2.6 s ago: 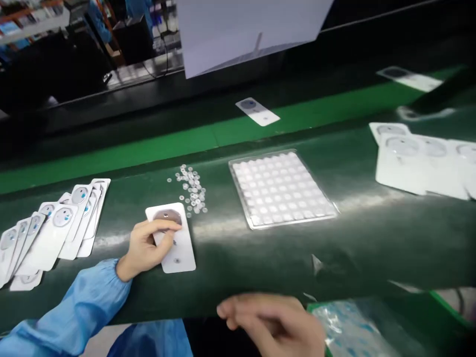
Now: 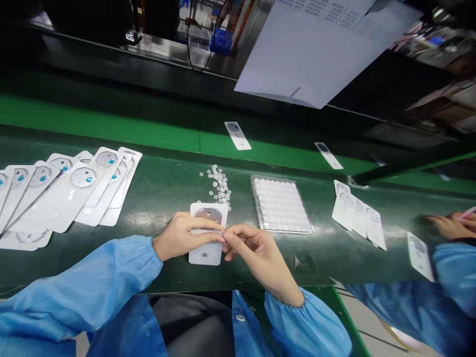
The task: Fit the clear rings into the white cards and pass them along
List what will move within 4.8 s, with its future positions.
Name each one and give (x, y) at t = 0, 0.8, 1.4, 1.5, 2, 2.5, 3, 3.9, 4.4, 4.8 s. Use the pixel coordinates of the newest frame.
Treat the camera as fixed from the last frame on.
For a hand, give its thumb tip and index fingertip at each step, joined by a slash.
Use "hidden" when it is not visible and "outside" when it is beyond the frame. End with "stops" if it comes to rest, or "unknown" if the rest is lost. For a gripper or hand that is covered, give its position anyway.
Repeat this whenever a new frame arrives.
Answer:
small clear ring: hidden hidden hidden hidden (226, 229) (220, 228) (218, 226) (216, 223) hidden hidden
left hand: (223, 240)/(225, 232) (222, 234)/(223, 233) (225, 242)/(226, 242) (225, 243)/(227, 241) (222, 236)/(224, 223) (218, 237)/(210, 186) (217, 237)/(206, 185) (220, 233)/(200, 182) (219, 226)/(218, 215) (220, 227)/(217, 224)
right hand: (223, 233)/(221, 243) (230, 237)/(219, 235) (226, 239)/(224, 245) (225, 239)/(227, 247) (223, 234)/(226, 239) (220, 229)/(223, 238) (218, 227)/(220, 235) (218, 226)/(221, 223) (216, 225)/(216, 226) (216, 226)/(215, 228)

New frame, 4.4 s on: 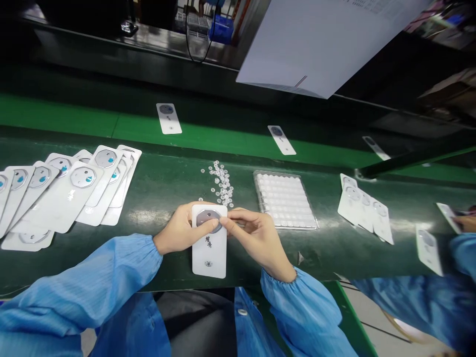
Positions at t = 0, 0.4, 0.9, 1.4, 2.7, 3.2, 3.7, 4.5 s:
white card with round grey panel: (209, 241) (208, 241) (211, 243) (211, 244) (215, 240) (219, 246) (216, 234) (219, 240)
left hand: (221, 225)/(221, 213) (222, 226)/(219, 222) (223, 232)/(224, 226) (222, 234)/(227, 230) (222, 228)/(217, 226) (222, 226)/(220, 225) (222, 220)/(220, 224) (220, 226)/(221, 227)
right hand: (219, 224)/(218, 225) (219, 225)/(217, 226) (221, 231)/(225, 236) (221, 235)/(225, 238) (225, 227)/(220, 220) (227, 227)/(221, 220) (228, 223)/(218, 211) (222, 220)/(217, 220)

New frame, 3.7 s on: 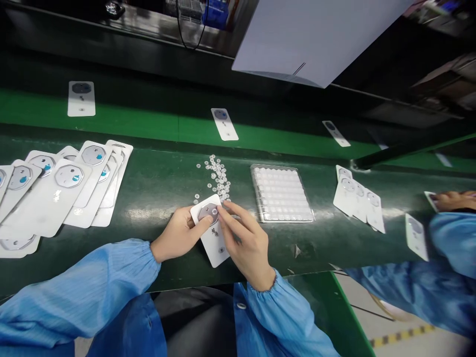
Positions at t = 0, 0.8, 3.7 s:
left hand: (219, 218)/(217, 221) (217, 223)/(218, 224) (301, 261)/(327, 218)

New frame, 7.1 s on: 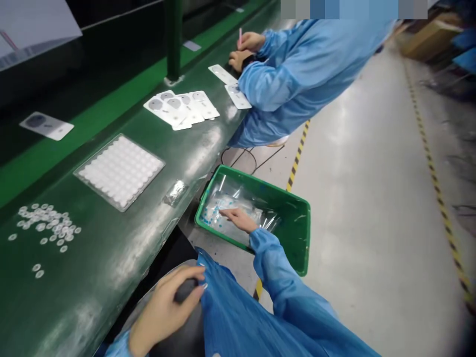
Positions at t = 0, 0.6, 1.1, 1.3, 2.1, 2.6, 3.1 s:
left hand: (196, 293)/(200, 272) (243, 208)/(240, 207) (272, 217)/(278, 206) (226, 211)/(224, 197) (214, 206)/(213, 192) (224, 210)/(230, 207) (220, 203)/(227, 204)
right hand: (218, 210)/(216, 210) (268, 211)/(239, 201) unknown

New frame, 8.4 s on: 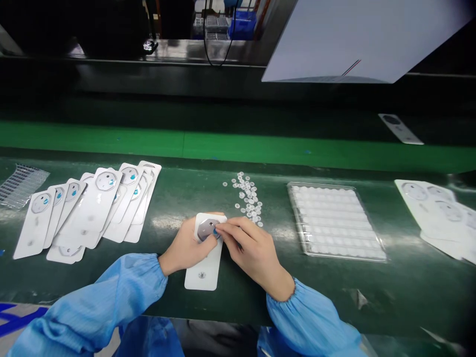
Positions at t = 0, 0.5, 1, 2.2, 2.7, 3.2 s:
white card with blue tab: (97, 206) (97, 206) (97, 206) hidden hidden (95, 196)
right hand: (221, 230)/(218, 230) (230, 222)/(226, 228) (224, 228)/(217, 228) outside unknown

